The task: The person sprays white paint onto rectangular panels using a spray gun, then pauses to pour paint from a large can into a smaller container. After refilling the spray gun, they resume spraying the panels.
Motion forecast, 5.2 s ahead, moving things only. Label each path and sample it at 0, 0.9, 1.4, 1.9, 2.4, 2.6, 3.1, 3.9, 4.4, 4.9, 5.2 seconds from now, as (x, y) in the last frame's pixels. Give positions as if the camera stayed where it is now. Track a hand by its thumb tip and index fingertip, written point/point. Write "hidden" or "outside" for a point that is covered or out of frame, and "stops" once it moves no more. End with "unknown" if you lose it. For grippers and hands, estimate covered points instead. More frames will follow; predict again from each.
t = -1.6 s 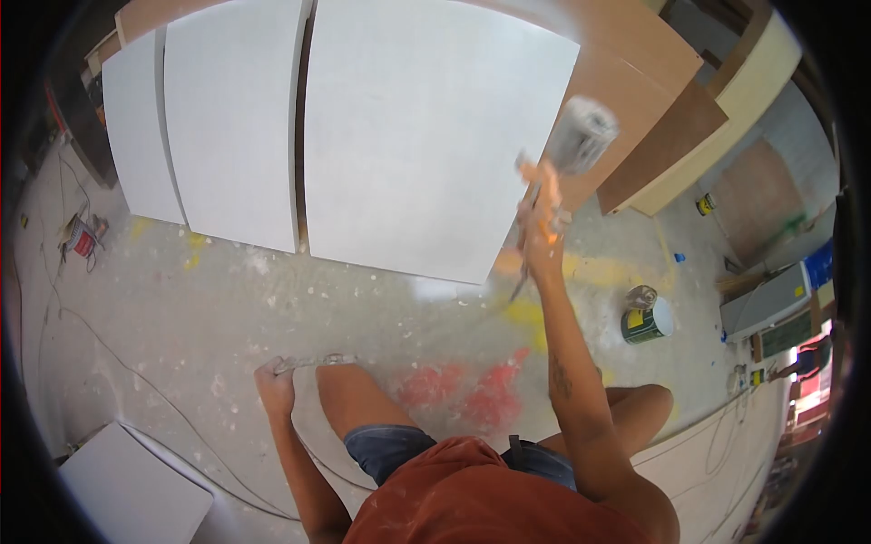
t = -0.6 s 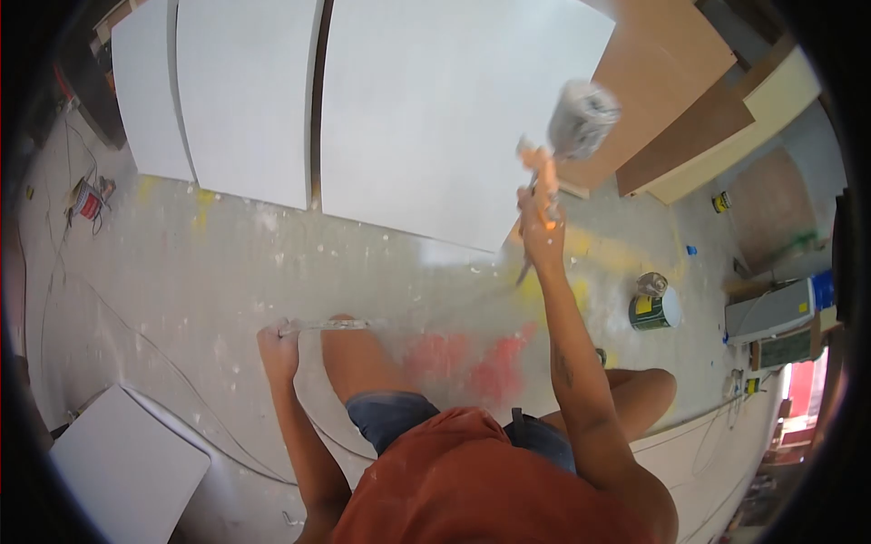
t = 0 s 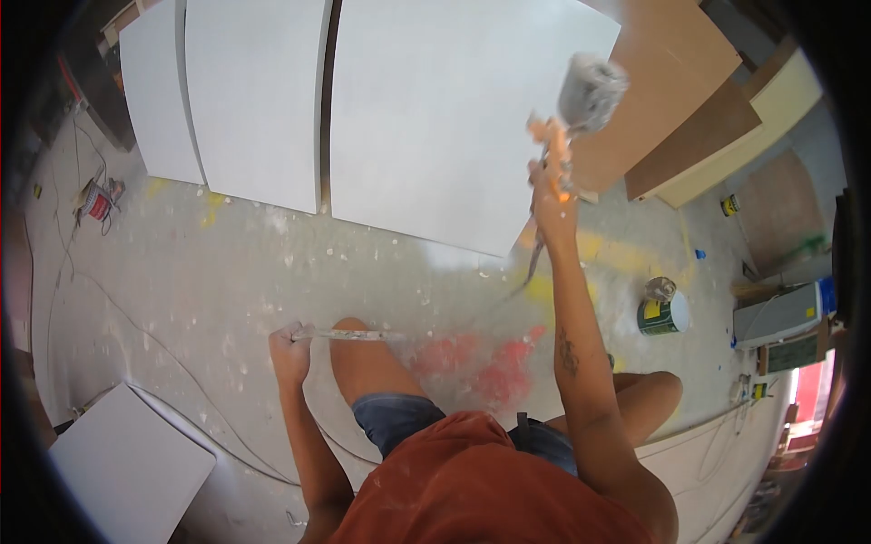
orange spray gun with metal cup: (562, 132) (532, 134) (493, 225) (550, 102) (471, 240) (469, 223) (508, 143) (528, 94) (446, 222) (496, 137) (441, 235)
paint-spattered air hose: (361, 335) (360, 339) (358, 350) (349, 339) (357, 361) (357, 364) (347, 340) (343, 331) (351, 367) (342, 345) (352, 367)
left hand: (308, 328)/(298, 346) (312, 328)/(302, 347) (304, 331)/(294, 350) (306, 334)/(296, 353) (304, 337)/(292, 356) (303, 336)/(292, 354) (305, 335)/(295, 354) (304, 338)/(293, 357) (302, 344)/(294, 364) stops
right hand: (533, 168)/(535, 182) (509, 169)/(514, 175) (481, 256)/(486, 266) (518, 137)/(517, 144) (466, 269)/(475, 281) (461, 251)/(472, 265) (485, 179)/(486, 182) (489, 131)/(490, 141) (441, 254)/(450, 263) (469, 171)/(471, 178) (435, 263)/(444, 271)

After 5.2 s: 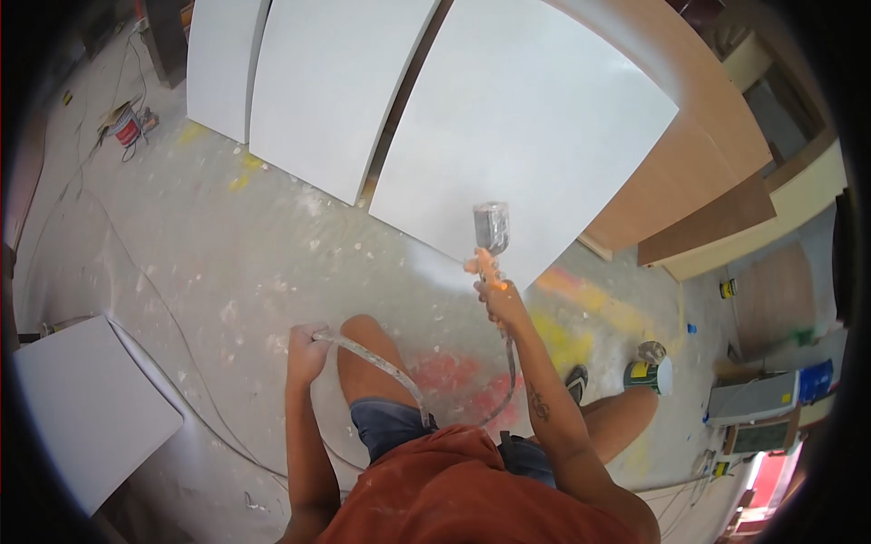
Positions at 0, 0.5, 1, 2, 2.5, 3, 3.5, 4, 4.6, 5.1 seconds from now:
orange spray gun with metal cup: (487, 257) (599, 144) (492, 240) (525, 172) (491, 207) (530, 132) (439, 237) (528, 103) (438, 207) (480, 150)
paint-spattered air hose: (378, 362) (379, 338) (389, 378) (301, 343) (255, 313) (255, 295) (246, 313) (247, 279) (246, 293) (252, 275)
left hand: (330, 333)/(318, 346) (335, 345)/(322, 355) (337, 356)/(324, 376) (239, 296)/(225, 327) (210, 266)/(192, 288) (212, 262)/(193, 279) (208, 259)/(190, 277) (208, 257)/(189, 272) (211, 243)/(192, 259) (213, 238)/(194, 253)
right hand: (477, 281)/(480, 290) (561, 168)/(557, 168) (482, 267)/(487, 278) (504, 200)/(503, 213) (464, 233)/(465, 244) (491, 155)/(489, 165) (427, 259)/(431, 273) (482, 126)/(477, 142) (424, 234)/(428, 246) (445, 176)/(447, 185)

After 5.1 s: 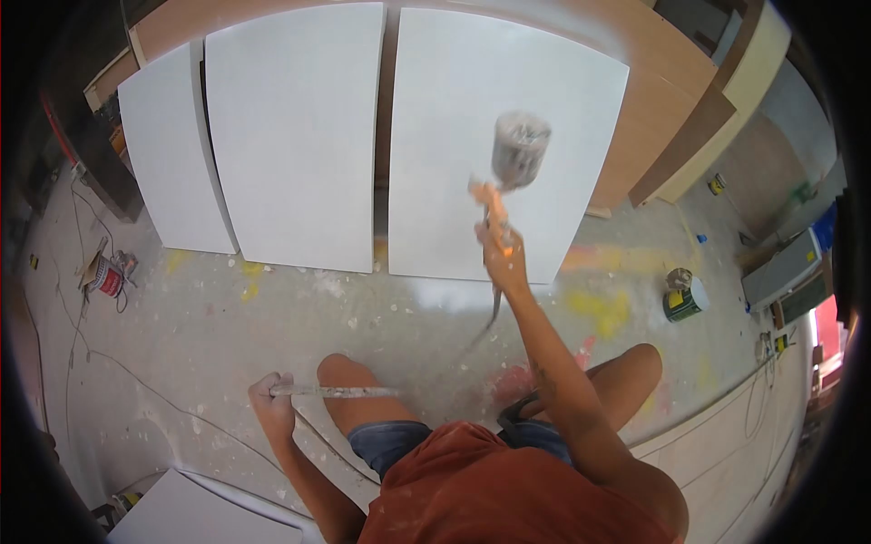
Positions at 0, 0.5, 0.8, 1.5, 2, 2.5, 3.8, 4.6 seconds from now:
orange spray gun with metal cup: (499, 193) (472, 192) (503, 136) (475, 143) (442, 280) (485, 125) (435, 253) (428, 222)
paint-spattered air hose: (343, 392) (341, 405) (333, 380) (334, 390) (337, 408) (332, 385) (333, 409) (335, 412)
right hand: (480, 230)/(482, 235) (462, 229)/(467, 229) (477, 170)/(478, 181) (458, 179)/(462, 187) (444, 302)/(452, 308) (454, 163)/(458, 170) (430, 283)/(438, 289) (419, 251)/(430, 266)

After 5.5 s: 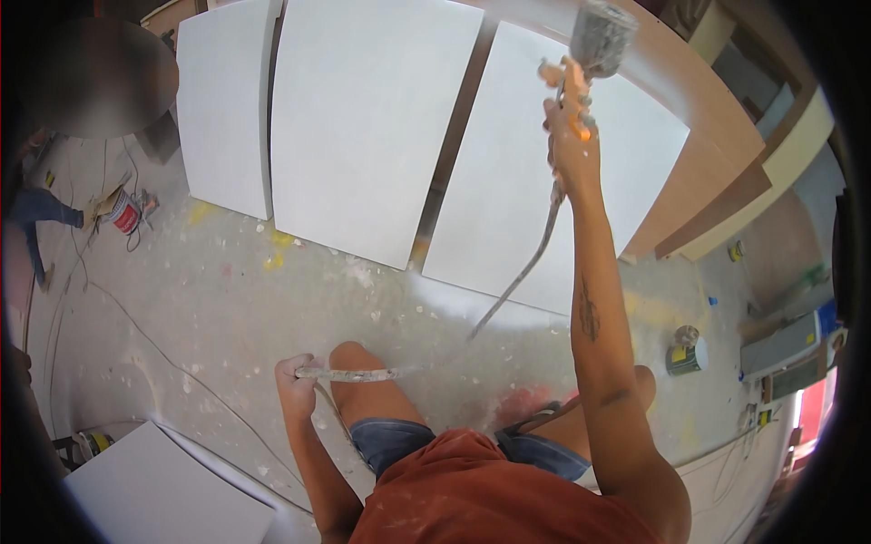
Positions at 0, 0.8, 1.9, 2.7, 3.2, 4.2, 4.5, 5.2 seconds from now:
orange spray gun with metal cup: (577, 79) (490, 254) (505, 292) (528, 269) (608, 194) (645, 202) (562, 282) (646, 226)
paint-spattered air hose: (365, 375) (366, 397) (381, 393) (390, 391) (398, 375) (406, 364) (414, 390) (415, 371)
left hand: (318, 362)/(312, 379) (307, 361)/(300, 378) (335, 358)/(326, 374) (348, 358)/(336, 372) (351, 351)/(338, 367) (375, 354)/(357, 369) (376, 350)/(358, 365) (383, 357)/(361, 373)
right hand: (551, 105)/(549, 123) (480, 278)/(483, 292) (500, 313)/(504, 323) (519, 295)/(521, 303) (582, 214)/(579, 227) (617, 214)/(611, 224) (550, 307)/(550, 317) (619, 243)/(614, 255)

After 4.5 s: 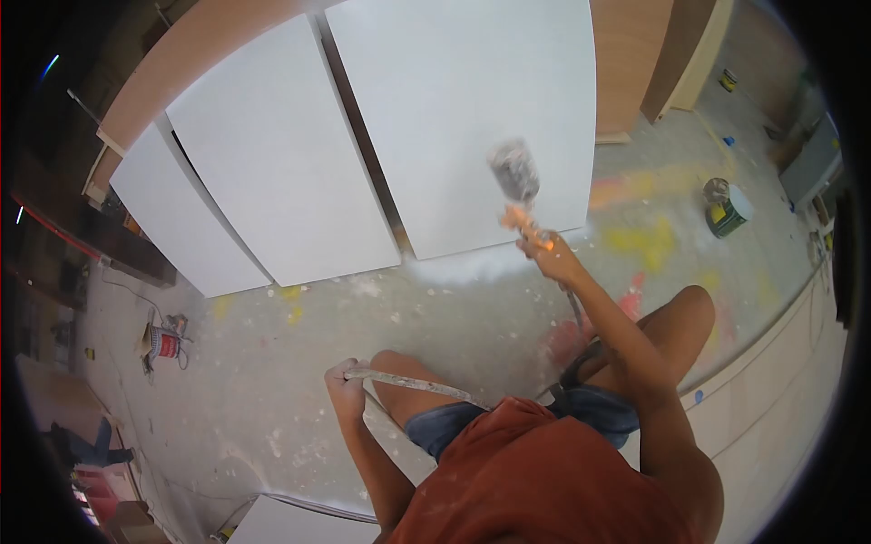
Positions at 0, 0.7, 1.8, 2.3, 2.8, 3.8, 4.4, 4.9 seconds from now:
orange spray gun with metal cup: (521, 211) (565, 107) (559, 207) (584, 95) (574, 236) (581, 236) (619, 124) (600, 165)
paint-spattered air hose: (414, 384) (406, 367) (450, 382) (452, 366) (473, 380) (464, 383) (459, 370) (470, 379)
left hand: (363, 363)/(353, 382) (370, 367)/(356, 388) (404, 364)/(392, 387) (413, 363)/(400, 386) (422, 359)/(408, 382) (414, 359)/(401, 380) (418, 361)/(404, 384) (427, 355)/(411, 376)
right hand: (520, 243)/(529, 251) (542, 145)/(546, 159) (560, 242)/(563, 247) (571, 131)/(573, 140) (576, 263)/(582, 269) (585, 260)/(587, 262) (603, 158)/(606, 169) (598, 196)/(602, 200)

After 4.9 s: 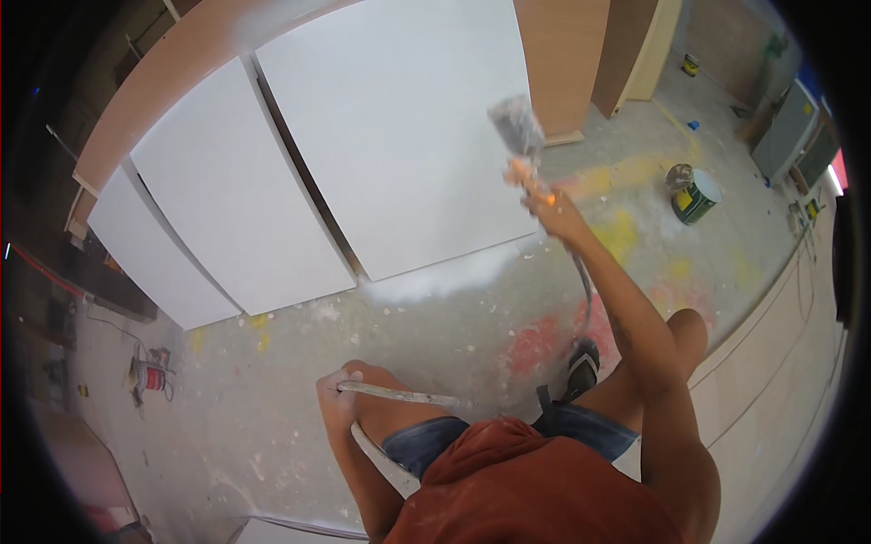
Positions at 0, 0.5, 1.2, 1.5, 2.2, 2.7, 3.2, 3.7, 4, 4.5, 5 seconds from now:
orange spray gun with metal cup: (525, 169) (546, 159) (566, 58) (558, 188) (612, 82) (577, 212) (613, 115) (588, 162) (629, 67) (588, 213) (625, 28)
paint-spattered air hose: (403, 396) (399, 387) (381, 369) (395, 387) (472, 318) (506, 309) (465, 278) (500, 316) (499, 240) (500, 293) (505, 239)
left hand: (359, 374)/(345, 394) (355, 375)/(342, 396) (345, 365)/(329, 383) (333, 369)/(321, 387) (354, 330)/(343, 364) (417, 238)/(390, 253) (411, 284)/(388, 283) (423, 285)/(398, 279) (431, 266)/(407, 266) (421, 247)/(395, 248) (398, 250)/(391, 250)
right hand: (525, 202)/(532, 205) (539, 196)/(542, 202) (542, 92)/(544, 109) (556, 222)/(559, 226) (596, 107)/(596, 117) (586, 239)/(592, 245) (598, 149)/(601, 160) (590, 197)/(595, 206) (613, 94)/(608, 102) (591, 235)/(599, 243) (605, 50)/(603, 62)

